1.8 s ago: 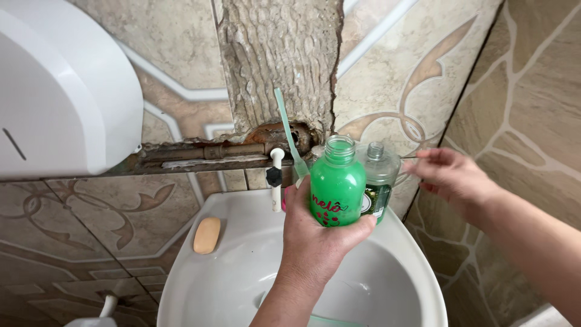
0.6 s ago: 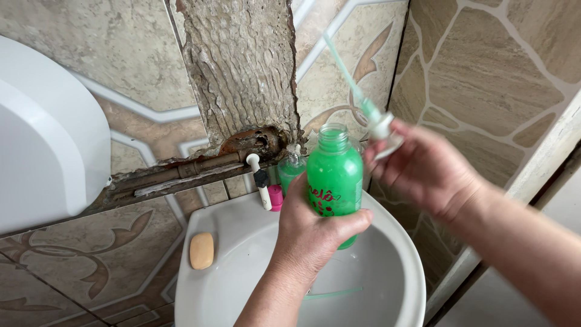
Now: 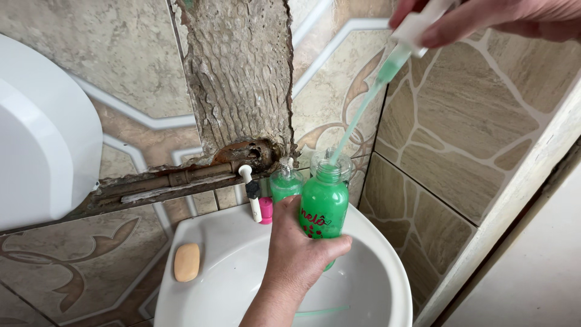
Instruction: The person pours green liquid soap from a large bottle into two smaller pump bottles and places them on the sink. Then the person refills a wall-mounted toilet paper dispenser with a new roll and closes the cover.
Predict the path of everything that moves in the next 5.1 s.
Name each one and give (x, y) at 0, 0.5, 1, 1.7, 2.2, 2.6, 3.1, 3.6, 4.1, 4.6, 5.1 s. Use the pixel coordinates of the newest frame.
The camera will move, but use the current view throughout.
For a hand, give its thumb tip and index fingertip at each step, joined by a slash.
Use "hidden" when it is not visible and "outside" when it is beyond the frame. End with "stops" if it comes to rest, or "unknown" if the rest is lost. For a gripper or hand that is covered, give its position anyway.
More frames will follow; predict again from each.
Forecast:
small green nelô soap bottle: (324, 211) (331, 208) (327, 201) (314, 199) (303, 198) (295, 202) (287, 204) (286, 214) (294, 234) (301, 246) (298, 245)
white pump head with tube: (401, 50) (346, 127) (346, 117) (316, 149) (302, 155) (295, 158) (286, 171) (284, 178) (304, 207) (319, 228) (307, 219)
left hand: (345, 238)/(325, 210) (349, 239)/(330, 204) (347, 235)/(328, 205) (331, 226)/(312, 199) (320, 219)/(302, 197) (311, 222)/(295, 201) (303, 227)/(287, 204) (301, 234)/(285, 209) (306, 253)/(291, 234) (299, 263)/(292, 241) (306, 265)/(293, 241)
right hand: (427, 51)/(403, 32) (355, 146)/(329, 127) (358, 137)/(332, 114) (331, 168)/(301, 152) (299, 170)/(271, 137) (299, 187)/(270, 166) (279, 177)/(275, 165) (278, 198)/(284, 178) (292, 223)/(305, 204) (298, 227)/(324, 242) (309, 233)/(303, 216)

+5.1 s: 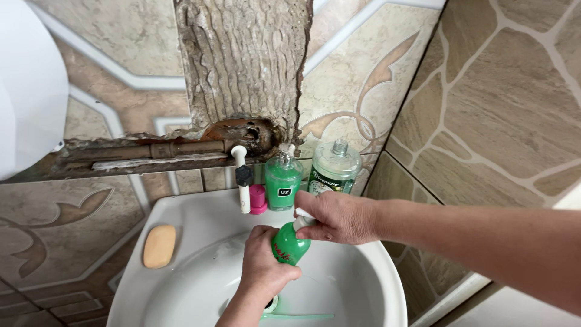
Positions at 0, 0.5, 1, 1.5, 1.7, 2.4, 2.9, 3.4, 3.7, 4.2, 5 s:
small green nelô soap bottle: (289, 245) (288, 255) (305, 282) (321, 273) (308, 261) outside outside outside outside outside (70, 307)
white pump head with tube: (304, 219) (311, 234) (326, 253) (323, 248) (294, 230) outside outside outside outside outside hidden
left hand: (294, 268)/(283, 238) (290, 283)/(254, 229) (270, 310)/(246, 275) (293, 293)/(278, 255) (313, 291)/(284, 231) outside outside outside outside outside unknown
right hand: (303, 236)/(300, 213) (304, 224)/(306, 224) (317, 243)/(321, 242) (316, 243)/(325, 232) (290, 243)/(302, 224) outside outside outside outside outside unknown

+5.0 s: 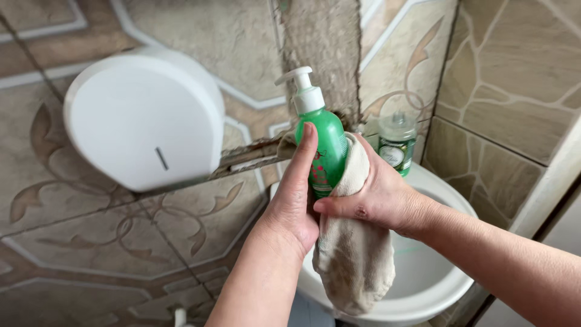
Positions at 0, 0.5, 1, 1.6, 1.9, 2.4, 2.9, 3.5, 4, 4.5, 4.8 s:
small green nelô soap bottle: (325, 150) (447, 133) (438, 122) (435, 128) (432, 125) (426, 138) (411, 130) (402, 106) (406, 109) (393, 109) (419, 122)
white pump head with tube: (304, 91) (424, 55) (424, 68) (452, 68) (446, 68) (441, 90) (416, 77) (387, 61) (407, 45) (392, 51) (442, 71)
beige cloth: (354, 241) (528, 204) (477, 190) (425, 63) (426, 68) (458, 108) (448, 78) (438, 136) (429, 138) (474, 149) (485, 104)
left hand: (303, 128)/(344, 138) (462, 127)/(449, 104) (465, 121)/(440, 94) (454, 127)/(461, 119) (458, 125)/(451, 126) (446, 146)/(441, 146) (437, 141)/(413, 152) (421, 100)/(422, 96) (411, 90)/(434, 98) (409, 99)/(409, 98) (435, 130)/(427, 123)
right hand: (318, 209)/(321, 143) (484, 147)/(420, 163) (470, 139)/(426, 170) (462, 68)/(430, 74) (436, 69)/(429, 77) (429, 77)/(419, 91) (412, 110)/(435, 90) (449, 71)/(417, 80) (451, 88)/(399, 110) (447, 92)/(422, 135) (446, 78)/(431, 95)

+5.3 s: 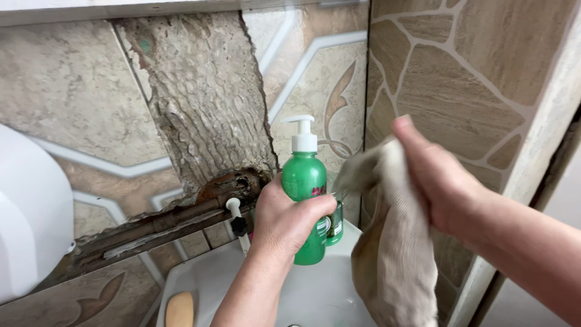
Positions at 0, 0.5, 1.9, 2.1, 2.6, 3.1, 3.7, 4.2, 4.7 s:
small green nelô soap bottle: (305, 195) (322, 188) (298, 220) (313, 207) (325, 198) (320, 199) (321, 196) (318, 196) (317, 199)
white pump head with tube: (304, 134) (292, 114) (281, 193) (297, 182) (312, 178) (309, 176) (309, 174) (305, 172) (303, 173)
large Premisse soap bottle: (333, 221) hidden (326, 204) (357, 196) (391, 191) (369, 242) (384, 244) (380, 246) (376, 250)
beige cloth: (395, 236) (368, 267) (375, 320) stops
left hand: (332, 199)/(321, 184) (332, 170)/(323, 157) (315, 232)/(294, 203) (326, 219)/(307, 197) (332, 210)/(307, 190) (328, 212)/(304, 204) (330, 206)/(300, 196) (323, 211)/(299, 199) (322, 215)/(300, 209)
right hand: (392, 122)/(359, 156) (359, 202)/(331, 225) (316, 201)/(327, 166) (350, 191)/(367, 154) (382, 185)/(397, 142) (366, 248)/(364, 188) (385, 253)/(372, 195) (384, 258)/(371, 198) (377, 261)/(367, 201)

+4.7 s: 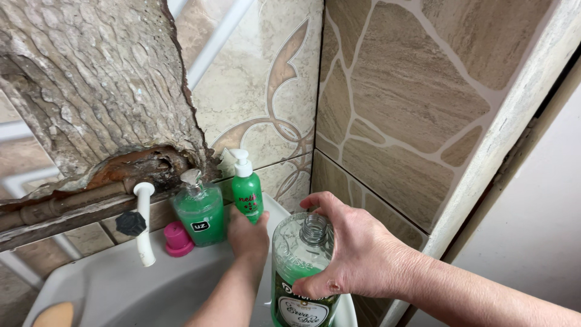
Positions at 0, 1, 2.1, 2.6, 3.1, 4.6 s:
small green nelô soap bottle: (248, 198) (166, 213) (166, 213) (166, 213) (166, 213) hidden
white pump head with tube: (241, 163) (223, 168) (223, 168) (223, 168) (223, 168) hidden
large Premisse soap bottle: (304, 274) (81, 262) (119, 228) (101, 243) (105, 315) (117, 292)
clear pump head with long tube: hidden outside outside (113, 319) outside (21, 186)
left hand: (266, 213)/(241, 205) (88, 292)/(62, 273) (146, 239)/(71, 211) (134, 251)/(64, 226) outside/(88, 254) outside/(111, 202)
right hand: (301, 293)/(304, 206) (52, 284)/(37, 200) outside outside/(144, 301) outside (71, 205)/(116, 87)

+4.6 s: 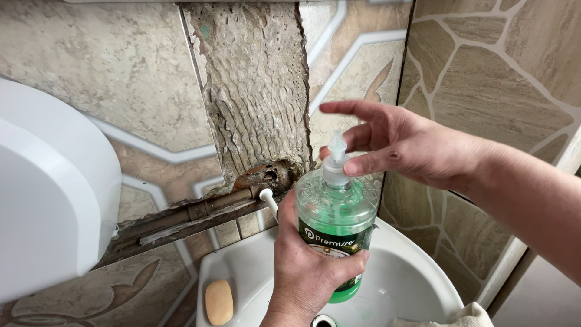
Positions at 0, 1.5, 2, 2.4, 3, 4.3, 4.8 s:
large Premisse soap bottle: (335, 236) (370, 226) (381, 229) (376, 169) (410, 165) outside outside
clear pump head with long tube: (337, 163) (381, 143) (367, 144) (342, 55) (411, 28) hidden hidden
left hand: (367, 256)/(310, 186) (403, 242)/(339, 171) (416, 236)/(345, 166) (425, 164)/(344, 120) (501, 216)/(409, 121) outside outside
right hand: (346, 175)/(322, 114) (390, 154)/(349, 114) (367, 159)/(352, 117) (424, 138)/(364, 163) (411, 166)/(374, 179) outside outside

